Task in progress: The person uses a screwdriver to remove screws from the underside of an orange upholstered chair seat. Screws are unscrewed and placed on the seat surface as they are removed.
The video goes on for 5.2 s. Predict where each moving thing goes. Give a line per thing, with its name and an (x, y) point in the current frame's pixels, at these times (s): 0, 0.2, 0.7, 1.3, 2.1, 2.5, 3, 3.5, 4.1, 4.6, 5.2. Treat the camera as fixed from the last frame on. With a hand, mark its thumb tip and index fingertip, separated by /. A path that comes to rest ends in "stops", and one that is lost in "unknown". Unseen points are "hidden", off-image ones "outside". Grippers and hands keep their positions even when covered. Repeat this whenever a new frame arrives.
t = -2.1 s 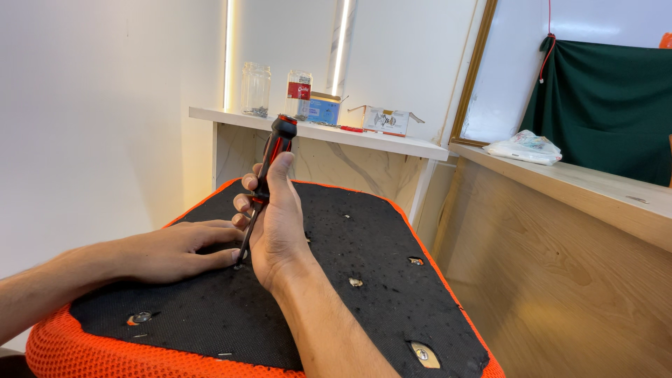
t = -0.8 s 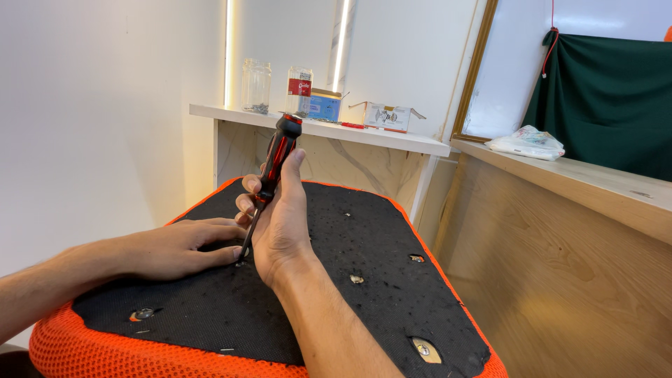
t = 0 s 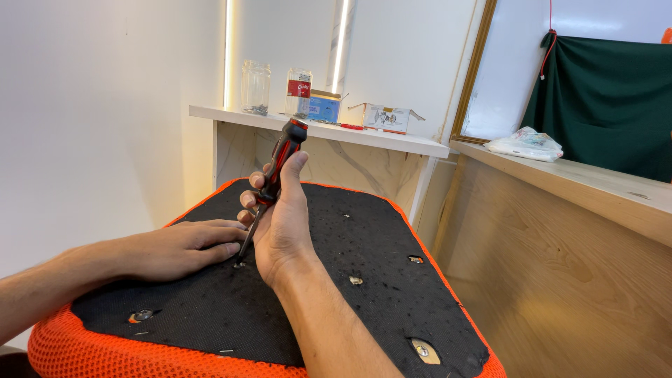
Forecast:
right hand: (308, 152)/(264, 180) (308, 155)/(261, 175) (306, 152)/(275, 181) (314, 157)/(265, 173) (306, 155)/(273, 177) (309, 153)/(269, 172) (313, 151)/(264, 172) (318, 157)/(278, 180) (312, 154)/(263, 171) (311, 151)/(273, 185) (318, 160)/(269, 177)

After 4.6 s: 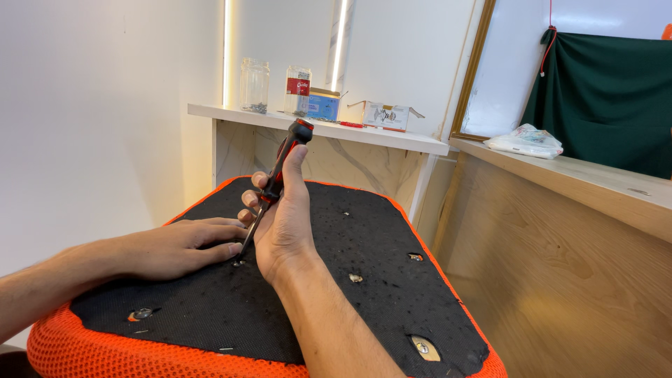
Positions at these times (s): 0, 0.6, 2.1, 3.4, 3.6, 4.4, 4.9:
left hand: (242, 250)/(253, 239) (241, 250)/(253, 240) (239, 264)/(250, 235) (231, 266)/(248, 248) (231, 265)/(250, 247) (227, 246)/(236, 226) (237, 252)/(249, 231)
right hand: (310, 149)/(273, 183) (317, 158)/(268, 175) (308, 152)/(258, 165) (314, 157)/(273, 171) (318, 160)/(272, 169) (314, 156)/(273, 174) (317, 153)/(268, 176)

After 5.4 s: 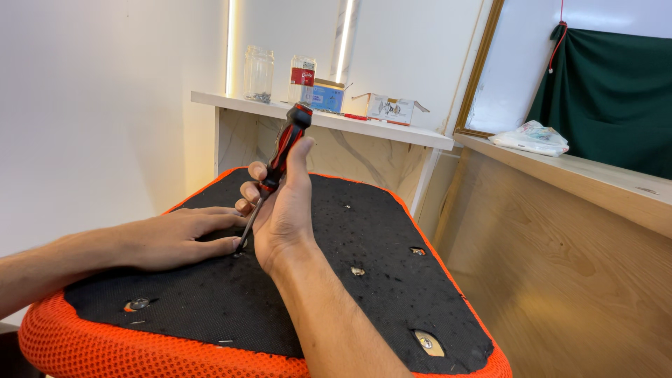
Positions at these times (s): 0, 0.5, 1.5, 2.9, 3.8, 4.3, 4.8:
red and black screwdriver: (277, 165) (279, 165) (269, 155) (272, 150) (262, 154) (265, 156) (263, 150)
left hand: (240, 242)/(255, 227) (243, 243)/(255, 228) (234, 248)/(248, 234) (241, 251)/(250, 240) (241, 249)/(249, 243) (240, 246)/(244, 242) (242, 249)/(246, 238)
right hand: (314, 142)/(271, 164) (314, 139)/(266, 159) (288, 138)/(261, 167) (293, 129)/(251, 159) (236, 162)/(267, 162) (243, 168)/(255, 181) (250, 158)/(255, 167)

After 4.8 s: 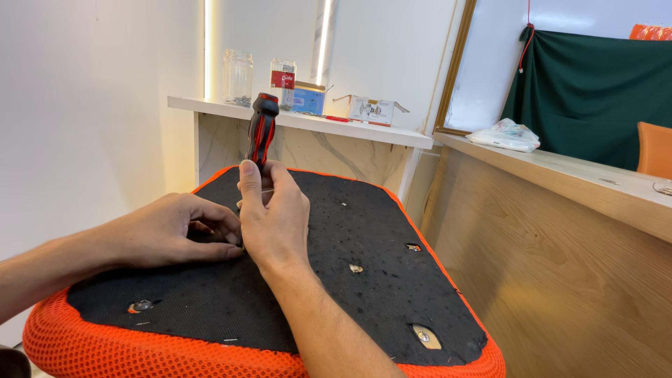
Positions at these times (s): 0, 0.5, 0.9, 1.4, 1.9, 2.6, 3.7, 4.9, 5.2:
red and black screwdriver: (257, 156) (274, 158) (268, 163) (275, 171) (264, 163) (254, 161) (263, 165) (265, 165) (271, 168)
left hand: (239, 254)/(242, 243) (230, 248)/(246, 236) (218, 250)/(246, 238) (222, 249)/(247, 236) (236, 255)/(246, 247) (239, 254)/(236, 246) (234, 244)/(244, 228) stops
right hand: (245, 164)/(249, 173) (278, 149)/(254, 174) (288, 148)/(255, 159) (306, 136)/(274, 150) (296, 135)/(254, 146) (273, 133)/(236, 149) (297, 137)/(248, 150) (296, 138)/(258, 157) (301, 144)/(269, 154)

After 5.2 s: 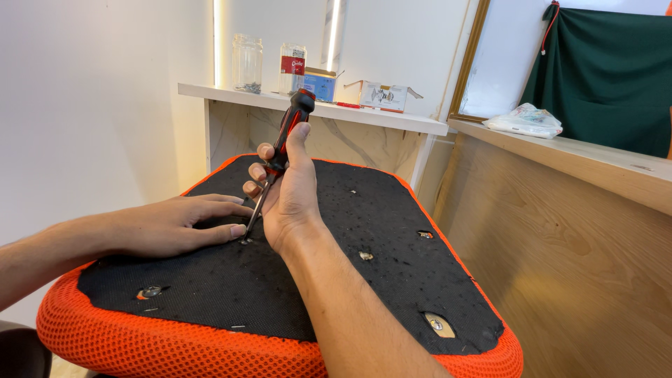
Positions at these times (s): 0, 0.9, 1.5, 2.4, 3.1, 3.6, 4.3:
left hand: (243, 230)/(255, 215) (244, 231)/(254, 215) (242, 232)/(256, 216) (245, 231)/(261, 216) (243, 234)/(259, 218) (252, 244)/(246, 242) (248, 254)/(250, 245)
right hand: (310, 128)/(277, 139) (321, 123)/(272, 141) (318, 127)/(268, 137) (319, 125)/(273, 140) (322, 131)/(275, 146) (283, 122)/(263, 142) (297, 128)/(262, 147)

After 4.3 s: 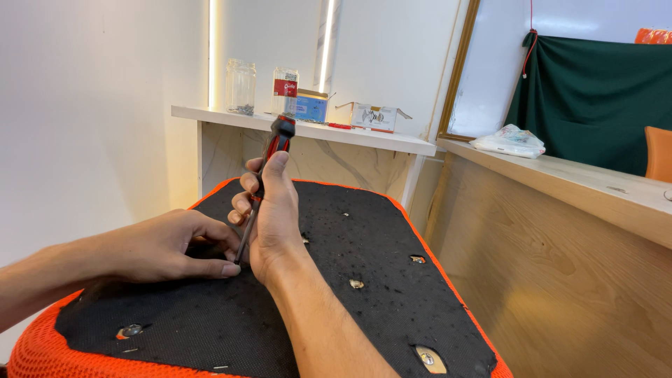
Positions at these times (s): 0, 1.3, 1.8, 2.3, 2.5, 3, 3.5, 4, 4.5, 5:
red and black screwdriver: (266, 176) (365, 212) (361, 217) (352, 207) (334, 203) (346, 209) (352, 206) stops
black screw: (237, 262) hidden hidden hidden (277, 254) (289, 248) stops
black screw: hidden (283, 277) (283, 277) (302, 279) (318, 284) stops
left hand: (240, 274)/(241, 265) (233, 265)/(224, 263) (232, 271)/(217, 262) (292, 263)/(288, 256) (295, 260)/(289, 252) stops
right hand: (288, 149)/(254, 167) (385, 190)/(361, 197) (381, 194)/(358, 202) (370, 188)/(354, 192) (347, 184)/(338, 200) (354, 186)/(346, 194) (360, 187)/(354, 193) (361, 189)/(352, 196) stops

